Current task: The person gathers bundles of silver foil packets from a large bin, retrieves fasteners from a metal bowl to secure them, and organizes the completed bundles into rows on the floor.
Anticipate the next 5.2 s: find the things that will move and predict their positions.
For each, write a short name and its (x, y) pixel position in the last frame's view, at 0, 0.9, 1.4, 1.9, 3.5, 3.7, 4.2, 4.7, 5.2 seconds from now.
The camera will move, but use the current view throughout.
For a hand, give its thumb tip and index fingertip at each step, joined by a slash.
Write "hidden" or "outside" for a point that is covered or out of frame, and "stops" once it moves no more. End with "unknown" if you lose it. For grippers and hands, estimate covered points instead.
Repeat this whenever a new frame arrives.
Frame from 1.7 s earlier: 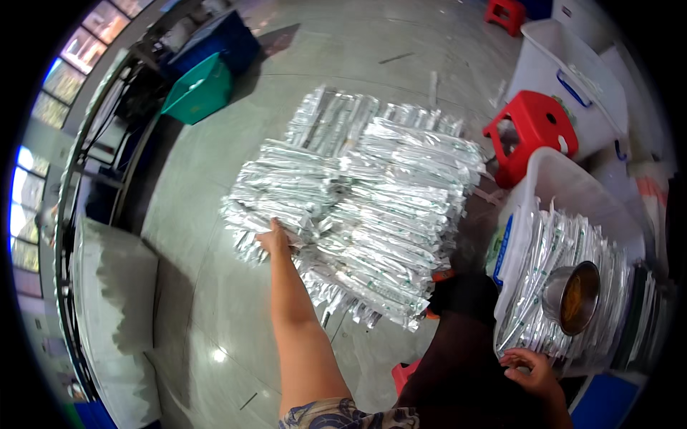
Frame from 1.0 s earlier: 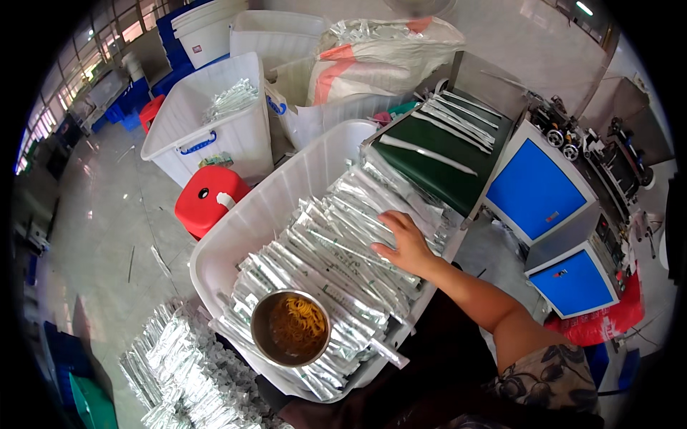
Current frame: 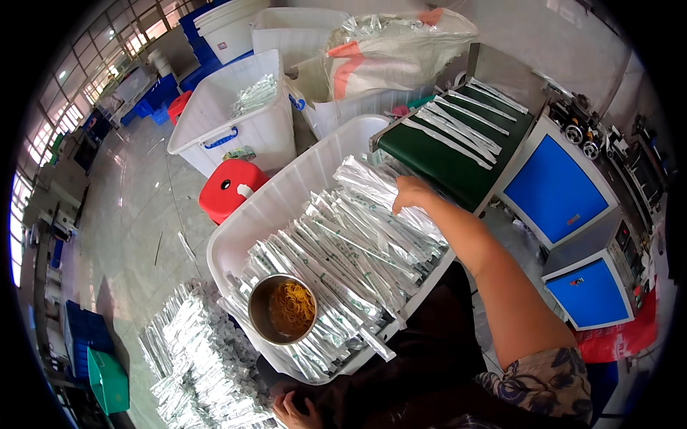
bundle of silver foil packets: (389, 195) (354, 285) (325, 365) (362, 378) (318, 399) (339, 381) (335, 378) (331, 377) (178, 384)
left hand: (306, 400)/(290, 393) (349, 267)/(342, 252) (316, 356)/(323, 325) (356, 371)/(379, 339) (335, 423)/(339, 380) (328, 392)/(336, 363) (371, 365)/(363, 343) (369, 389)/(354, 374) (181, 377)/(178, 384)
right hand: (399, 211)/(401, 194) (372, 234)/(366, 206) (366, 241)/(369, 236) (311, 344)/(309, 341) (336, 282)/(332, 290) (367, 364)/(359, 365) (328, 382)/(310, 359) (326, 387)/(309, 365) (282, 388)/(263, 369)

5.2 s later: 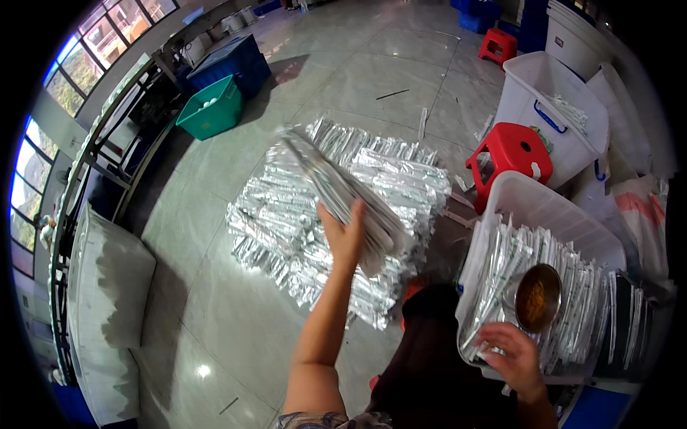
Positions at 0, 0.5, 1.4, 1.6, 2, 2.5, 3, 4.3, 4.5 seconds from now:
bundle of silver foil packets: (346, 198) (319, 168) hidden hidden hidden hidden hidden hidden hidden
bundle of silver foil packets: hidden hidden (567, 308) (571, 309) (569, 305) (565, 308) (584, 318) (534, 375) (526, 374)
left hand: (365, 202)/(339, 195) (323, 159)/(302, 153) (386, 308)/(374, 293) (389, 311)/(389, 297) (381, 320)/(381, 309) (419, 341)/(421, 330) (562, 333)/(553, 315) (527, 380)/(543, 354) (504, 384)/(524, 360)
right hand: (487, 354)/(491, 324) (551, 306)/(553, 301) (559, 314)/(577, 303) (562, 312)/(580, 304) (558, 310)/(576, 298) (559, 316)/(573, 305) (571, 340)/(574, 319) (563, 360)/(582, 343) (556, 348)/(583, 334)

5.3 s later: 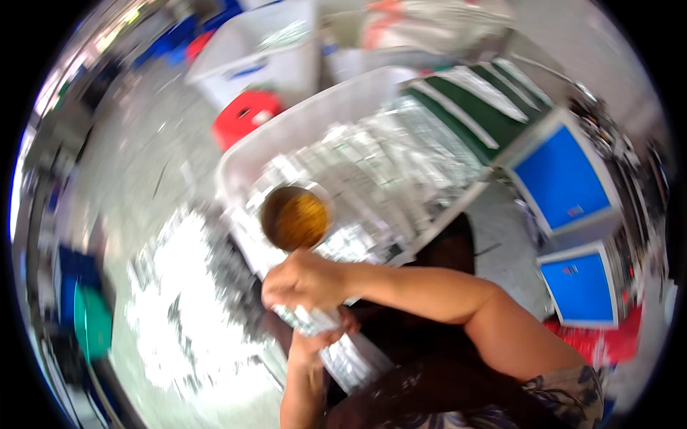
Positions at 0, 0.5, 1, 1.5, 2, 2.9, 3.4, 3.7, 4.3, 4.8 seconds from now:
bundle of silver foil packets: (331, 338) (298, 343) (302, 332) (314, 307) (319, 302) (330, 292) (128, 302) (159, 298) hidden hidden
left hand: (331, 339)/(333, 310) (295, 341)/(289, 312) (301, 327)/(286, 282) (299, 302)/(303, 282) (377, 281)/(385, 260) (389, 337)/(351, 310) (132, 289)/(118, 309) (158, 290)/(147, 299) (241, 343)/(224, 346) (282, 325)/(259, 319)
right hand: (271, 300)/(273, 299) (297, 226)/(300, 228) (294, 231)/(296, 233) (316, 282)/(311, 270) (341, 285)/(326, 281) (333, 319)/(312, 297) (347, 149)/(353, 125) (344, 148)/(356, 120) (415, 150)/(425, 121) (419, 155)/(436, 121)

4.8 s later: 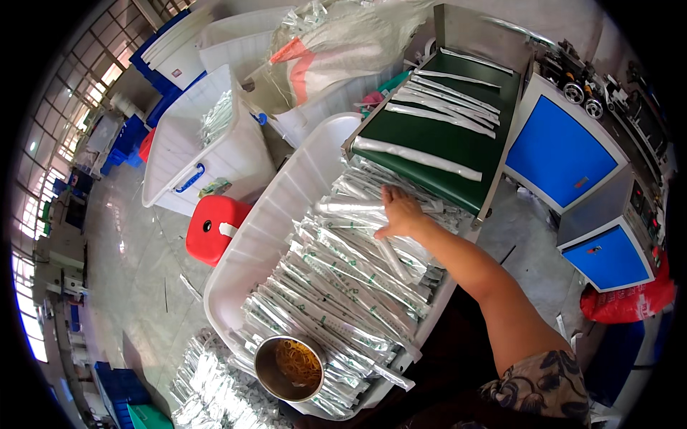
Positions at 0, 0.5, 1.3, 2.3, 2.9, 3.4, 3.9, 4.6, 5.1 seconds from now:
bundle of silver foil packets: (376, 214) (374, 218) (378, 352) (350, 428) outside outside outside (352, 424) (173, 408)
yellow rubber band: hidden hidden hidden hidden hidden (341, 394) (354, 413) (336, 410) hidden
left hand: outside outside/(305, 427) (379, 352)/(371, 321) outside/(349, 411) (336, 428)/(327, 412) outside/(352, 408) outside/(379, 425) outside/(370, 414) (168, 403)/(162, 420)
right hand: (380, 234)/(384, 185) (384, 231)/(383, 203) (390, 384)/(385, 349) (290, 348)/(291, 339) (299, 330)/(288, 327) (345, 392)/(330, 392) (363, 427)/(336, 422) outside (288, 328)/(288, 277)

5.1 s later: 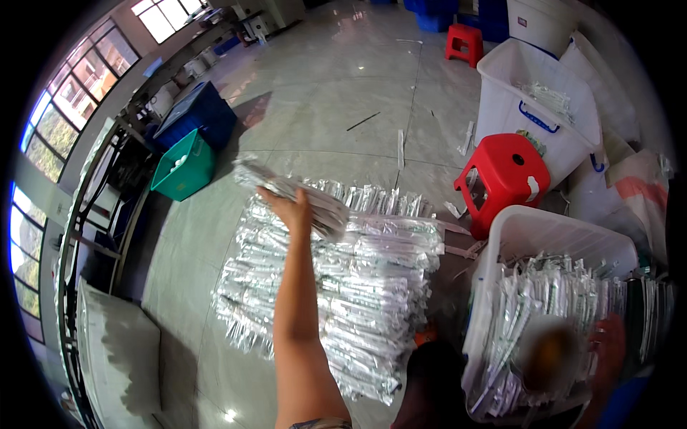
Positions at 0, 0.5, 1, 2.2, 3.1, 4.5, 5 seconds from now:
bundle of silver foil packets: (292, 198) (302, 220) hidden hidden hidden hidden hidden
bundle of silver foil packets: hidden hidden hidden (590, 363) outside (488, 427) outside
left hand: (301, 190)/(260, 189) (305, 211)/(295, 203) (344, 360)/(324, 354) (600, 355)/(599, 346) outside/(547, 428) (501, 428)/(506, 402) outside/(531, 409)
right hand: (605, 346)/(612, 315) (601, 343)/(610, 326) (583, 333)/(610, 319) (574, 392)/(607, 365) (549, 420)/(546, 401) (514, 391)/(514, 385) (553, 414)/(551, 420)

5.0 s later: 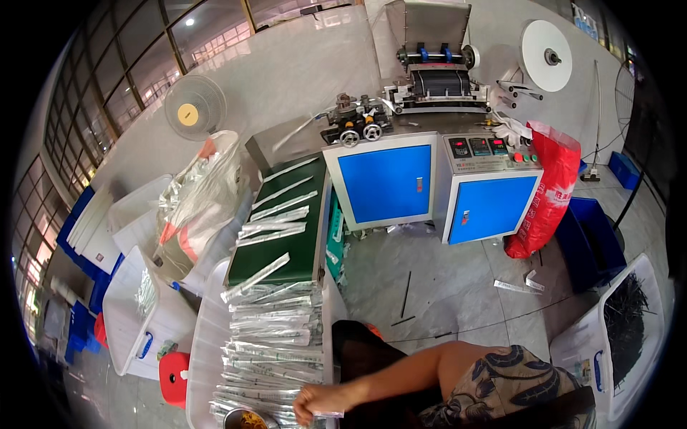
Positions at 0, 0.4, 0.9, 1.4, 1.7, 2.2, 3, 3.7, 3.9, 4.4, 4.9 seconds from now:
bundle of silver foil packets: hidden hidden hidden hidden hidden hidden hidden (273, 327) (273, 321) (275, 318) (256, 312)
left hand: outside/(305, 427) outside/(333, 408) outside/(334, 417) outside/(327, 424) outside outside outside outside outside outside outside
right hand: (301, 412)/(303, 416) outside outside outside outside outside (206, 416)/(192, 408) (284, 334)/(273, 317) (281, 327)/(271, 314) (275, 320)/(269, 314) (265, 319)/(245, 296)

